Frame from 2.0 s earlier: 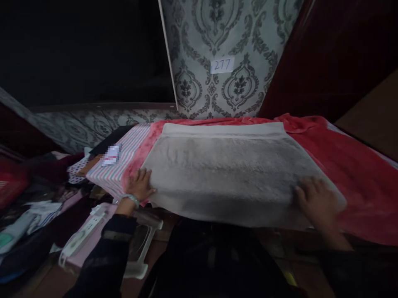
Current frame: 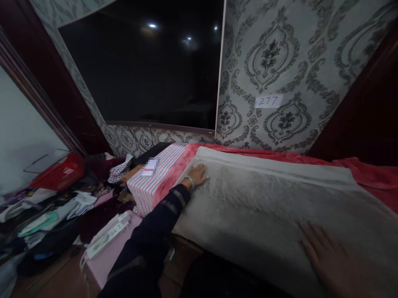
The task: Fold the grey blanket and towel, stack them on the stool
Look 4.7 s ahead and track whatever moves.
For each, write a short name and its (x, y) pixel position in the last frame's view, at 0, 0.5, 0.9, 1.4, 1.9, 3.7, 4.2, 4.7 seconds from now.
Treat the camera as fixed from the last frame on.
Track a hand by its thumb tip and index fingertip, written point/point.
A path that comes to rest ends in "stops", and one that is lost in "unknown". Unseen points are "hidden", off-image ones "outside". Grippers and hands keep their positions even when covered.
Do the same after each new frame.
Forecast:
left hand: (208, 178)/(206, 169) (200, 164)/(197, 161) (211, 169)/(206, 163) (215, 173)/(211, 165) (217, 173)/(212, 165) (219, 181)/(213, 170) (185, 190)/(183, 183) (211, 204)/(212, 190)

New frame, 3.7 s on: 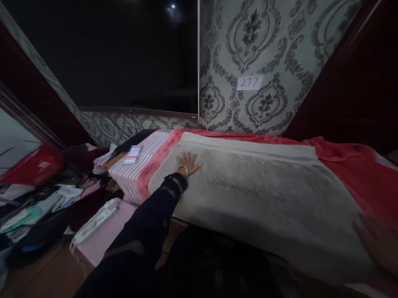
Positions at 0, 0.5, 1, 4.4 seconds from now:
left hand: (201, 164)/(195, 155) (168, 176)/(166, 169) (192, 186)/(193, 174) (182, 150)/(180, 146)

